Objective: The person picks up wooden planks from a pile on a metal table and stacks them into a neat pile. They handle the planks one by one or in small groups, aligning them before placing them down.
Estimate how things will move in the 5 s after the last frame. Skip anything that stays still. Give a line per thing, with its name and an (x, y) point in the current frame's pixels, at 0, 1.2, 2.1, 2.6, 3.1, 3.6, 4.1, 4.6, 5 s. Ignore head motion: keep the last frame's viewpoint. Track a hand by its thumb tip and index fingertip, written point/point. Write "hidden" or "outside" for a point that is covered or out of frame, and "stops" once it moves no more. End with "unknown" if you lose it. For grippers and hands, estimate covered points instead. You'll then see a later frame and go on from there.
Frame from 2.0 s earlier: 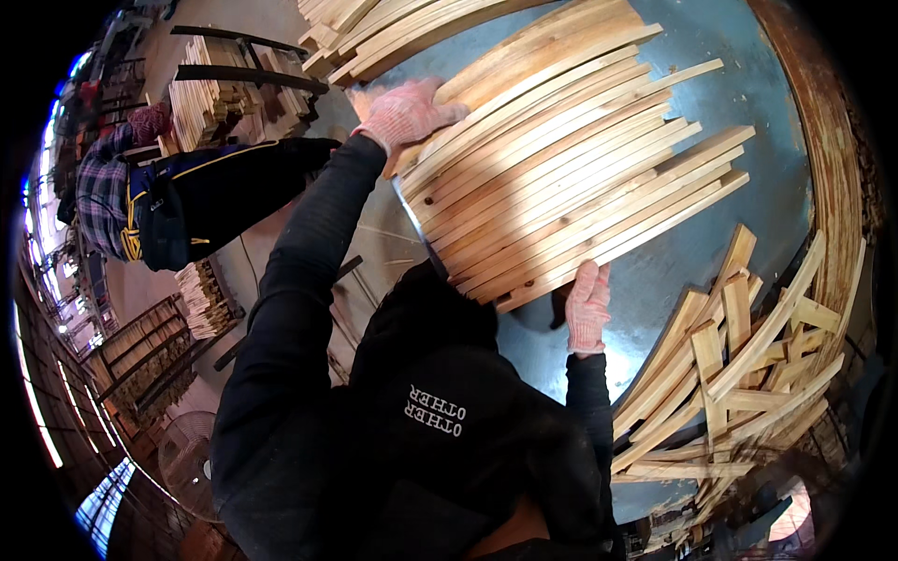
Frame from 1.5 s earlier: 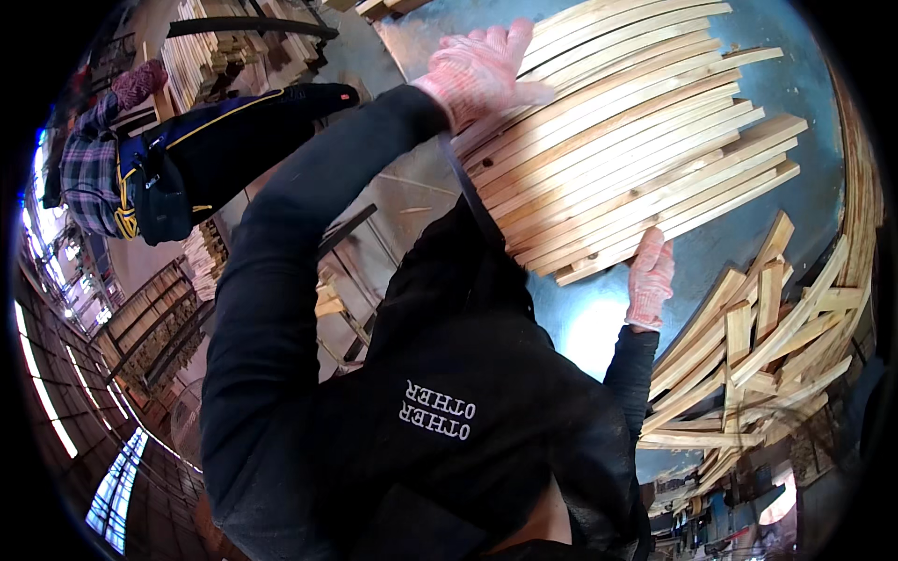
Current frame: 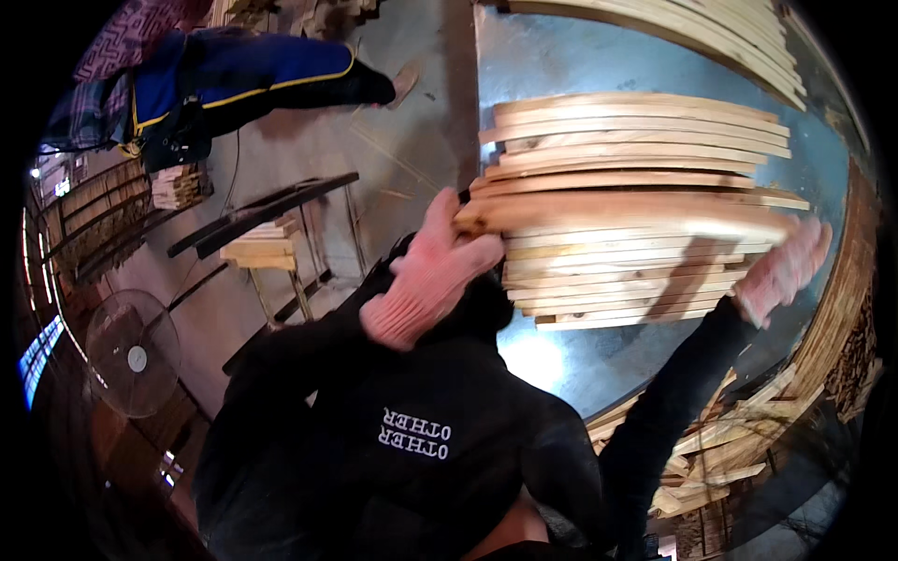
bundle of wooden planks: (638, 238) (638, 238) (638, 238) (632, 222) (864, 357) (684, 224) (691, 213) (684, 178) (693, 200)
reddish wooden plank: (631, 215) outside outside outside outside outside hidden hidden hidden
left hand: (492, 249)/(475, 209) outside (530, 101)/(534, 50) (665, 153)/(676, 117) unknown
right hand: (796, 220)/(810, 219) (592, 302)/(603, 301) (747, 301)/(755, 322) (697, 292)/(699, 286) (807, 443)/(829, 400) (654, 284)/(681, 292) (689, 277)/(690, 272) (789, 202)/(802, 229) (669, 287)/(683, 281)

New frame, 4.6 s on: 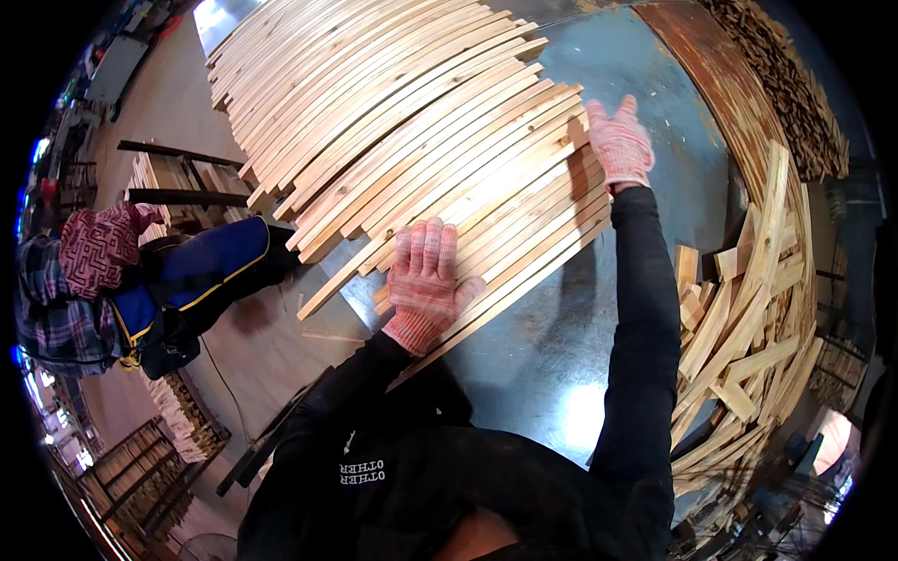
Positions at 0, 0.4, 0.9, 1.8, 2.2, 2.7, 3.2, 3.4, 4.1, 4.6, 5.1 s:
bundle of wooden planks: (463, 196) (442, 211) (442, 211) (442, 211) (442, 211) (478, 203) (466, 215) (455, 217) (462, 215) (458, 216) (476, 219)
yellowish wooden plank: hidden (396, 100) (341, 98) (411, 81) (394, 133) stops
pale wooden plank: hidden hidden hidden (506, 116) (409, 127) (429, 157) (404, 159) (394, 159) stops
left hand: (480, 280)/(452, 228) (361, 159)/(347, 136) (327, 119)/(313, 93) (335, 119)/(337, 104) (369, 153)/(357, 105) (368, 234)/(351, 182) (334, 217)/(321, 181) (346, 296)/(326, 264) (401, 334)/(408, 307) (391, 328)/(395, 309) (346, 361)/(348, 337)
right hand: (591, 103)/(631, 104) (573, 275)/(589, 257) (519, 264)/(546, 245) (566, 75)/(542, 65) (420, 101)/(429, 75) (586, 173)/(631, 165) (589, 148)/(626, 154) (596, 150)/(636, 158) (589, 213)/(603, 199) (580, 171)/(588, 146) (496, 281)/(510, 265)

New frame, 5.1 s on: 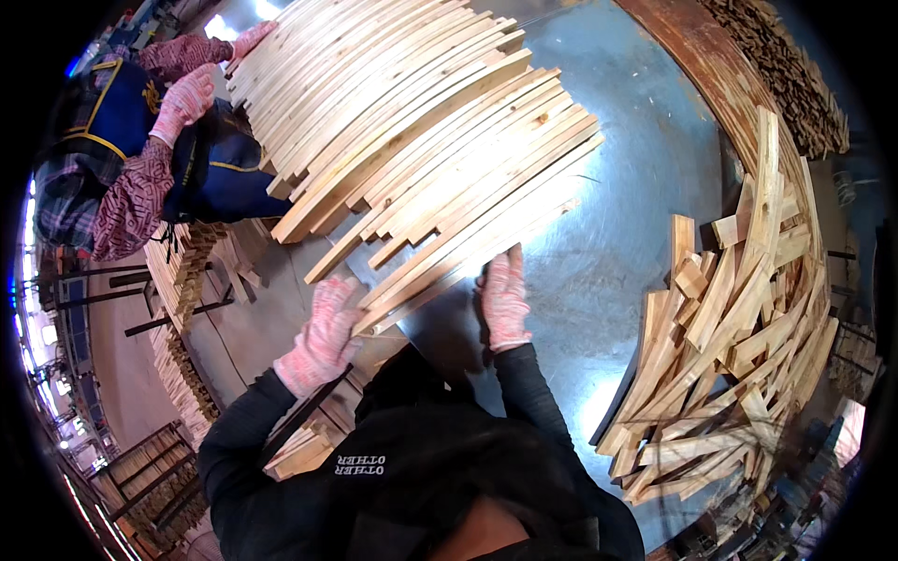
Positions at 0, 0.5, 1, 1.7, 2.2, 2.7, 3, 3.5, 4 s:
bundle of wooden planks: (470, 196) (465, 172) (455, 118) (398, 116) (398, 116) (398, 116) (398, 116) (392, 116) (415, 180)
yellowish wooden plank: (393, 133) (410, 117) (348, 62) (323, 62) (323, 62) (323, 62) (323, 62) (323, 62) hidden
pale wooden plank: (400, 143) (423, 122) (364, 62) (336, 64) (336, 64) (336, 64) (336, 64) (336, 64) hidden
wooden plank with a dark knot: hidden hidden hidden (438, 135) (413, 115) outside (560, 82) (652, 298) (689, 367)
left hand: (356, 336)/(358, 311) (369, 188)/(351, 131) (425, 206)/(408, 220) (312, 227)/(299, 223) (278, 243)/(279, 240) (348, 148)/(281, 99) (458, 73)/(449, 49) (425, 156)/(400, 108) (628, 351)/(647, 323)
right hand: (497, 257)/(511, 244) (462, 226)/(509, 228) (431, 204)/(495, 183) (515, 53)/(539, 52) (485, 6)/(484, 15) unknown

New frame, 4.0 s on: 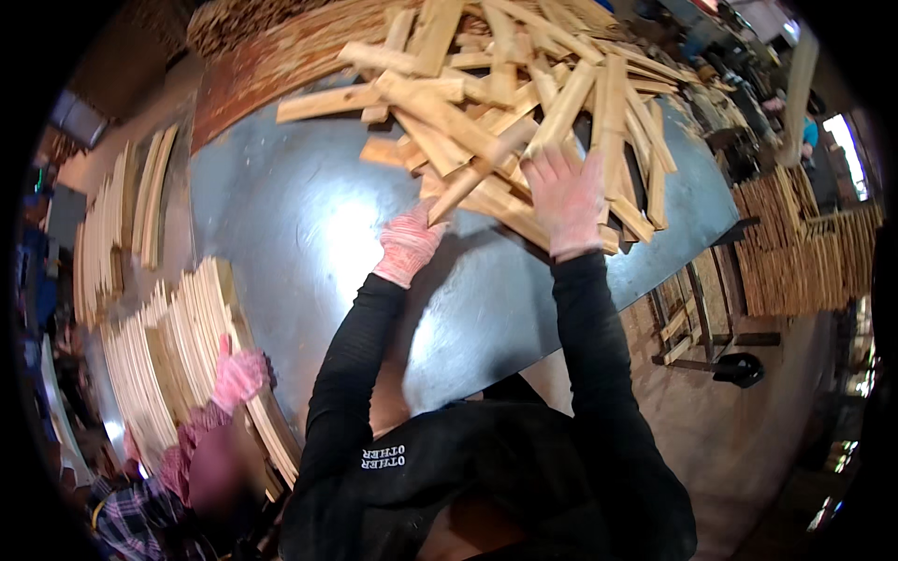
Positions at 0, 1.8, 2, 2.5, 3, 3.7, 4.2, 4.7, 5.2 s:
wooden plank with a dark knot: (481, 168) (519, 175) (403, 178) (392, 256) (405, 260) (307, 304) stops
light wooden plank: hidden (502, 202) (430, 213) (429, 196) (369, 242) (299, 305) stops
brown wooden plank: hidden hidden hidden (453, 139) (450, 126) (430, 142) (302, 127) (255, 90) (255, 90)
long knotted wooden plank: hidden hidden hidden hidden hidden (477, 134) (477, 134) (481, 140) (489, 192)
left hand: (452, 228)/(435, 205) (588, 253)/(567, 242) (532, 262)/(493, 237) (402, 277)/(419, 264) (440, 271)/(435, 272) (444, 269)/(425, 258) (322, 179)/(335, 191) (388, 151)/(368, 148) (397, 246)/(388, 219)
right hand: (570, 151)/(542, 151) (655, 208)/(655, 183) (554, 234)/(555, 187) (498, 206)/(455, 229) (491, 180)/(505, 136) (451, 160)/(449, 147) (456, 133)/(459, 102) (463, 137)/(471, 117) (570, 100)/(597, 85)

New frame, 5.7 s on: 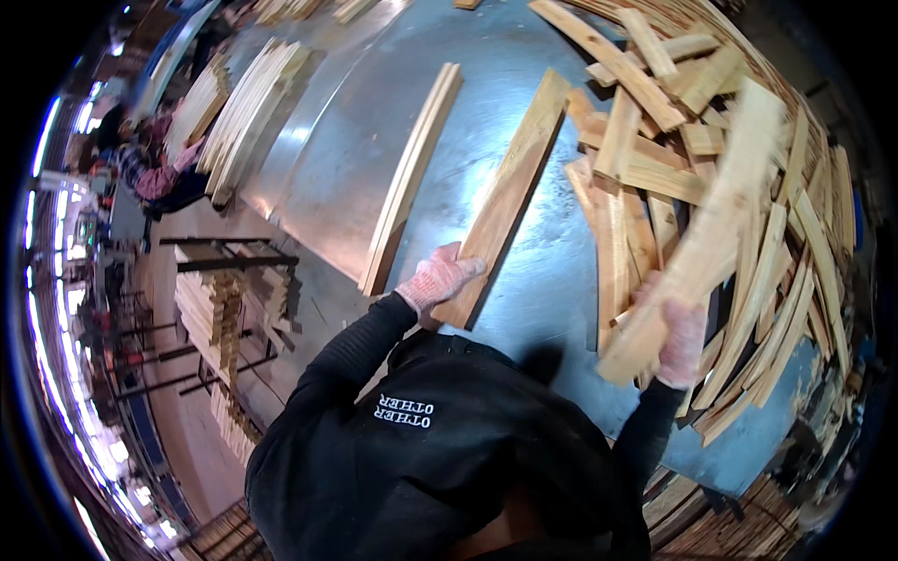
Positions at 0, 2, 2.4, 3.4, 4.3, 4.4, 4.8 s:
wooden plank with a dark knot: (411, 175) (398, 153) (388, 173) stops
light wooden plank: (403, 173) (389, 151) (380, 170) stops
long knotted wooden plank: (505, 196) (407, 161) (397, 177) stops
pale wide wooden plank: (699, 238) outside stops
grainy wooden plank: hidden (515, 119) (499, 181) (418, 189) stops
tan wooden plank: hidden (691, 224) (636, 215) (491, 188) (486, 183) (480, 146) (358, 44)
golden wooden plank: hidden hidden hidden (607, 188) (500, 196) (491, 190) (345, 29)
slim wooden plank: hidden hidden hidden (739, 265) (694, 265) (666, 241) (611, 203)
left hand: (484, 265)/(476, 260) (386, 232)/(356, 205) (485, 214)/(504, 223) (478, 251)/(484, 230) (488, 247)/(488, 240) (481, 242)/(474, 223) (333, 124)/(310, 105)
right hand: (670, 299)/(668, 277) (549, 207)/(571, 163) (575, 220)/(606, 215) (602, 216)/(603, 205) (645, 286)/(680, 279) (590, 299)/(636, 281) (534, 306)/(580, 280)

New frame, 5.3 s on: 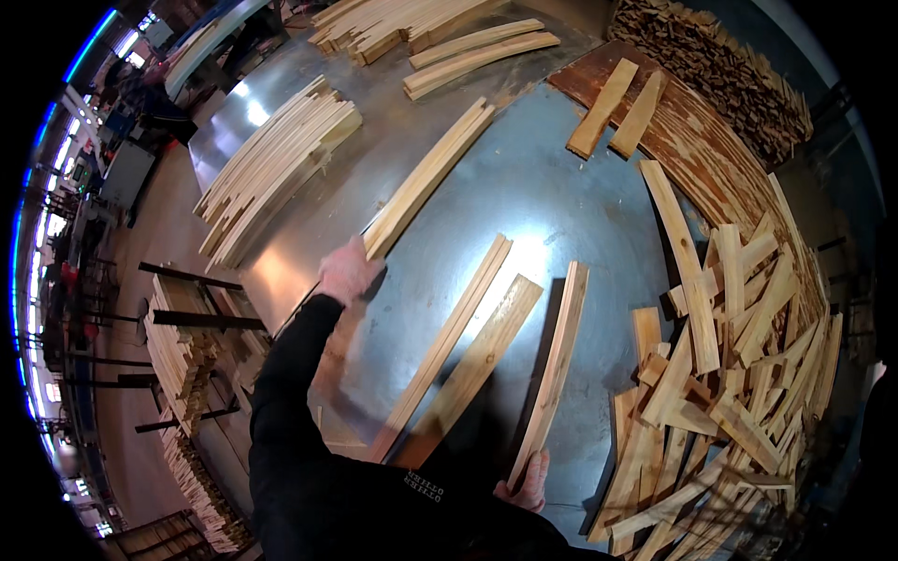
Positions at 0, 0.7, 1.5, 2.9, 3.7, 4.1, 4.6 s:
wooden plank with a dark knot: (446, 344) (446, 344) (427, 319) (510, 349) stops
light wooden plank: (439, 339) (439, 339) (421, 310) (525, 346) (525, 346) (525, 346) hidden
long knotted wooden plank: (453, 348) (453, 348) (436, 320) (548, 359) (548, 359) (548, 359) hidden
grainy wooden plank: (470, 367) (470, 367) (470, 367) (551, 351) hidden hidden hidden
tan wooden plank: (432, 182) (475, 99) (475, 99) (478, 107) (332, 330) (282, 324) (139, 317)
golden wooden plank: (424, 173) (466, 95) (466, 95) (468, 104) (356, 338) (281, 329) (138, 313)
slim wooden plank: (553, 372) (568, 362) (552, 375) (574, 355) (533, 401) (533, 401) hidden
left hand: (381, 260)/(360, 249) (445, 330)/(427, 283) (398, 386)/(379, 369) (460, 114)/(474, 126) (324, 369)/(349, 364) (281, 406)/(284, 368) (169, 377)/(161, 373)
right hand: (506, 482)/(539, 460) (512, 463)/(549, 436) (493, 445)/(529, 415) (479, 396)/(517, 383) (358, 396)/(375, 361) (291, 388)/(308, 368) (156, 371)/(160, 337)

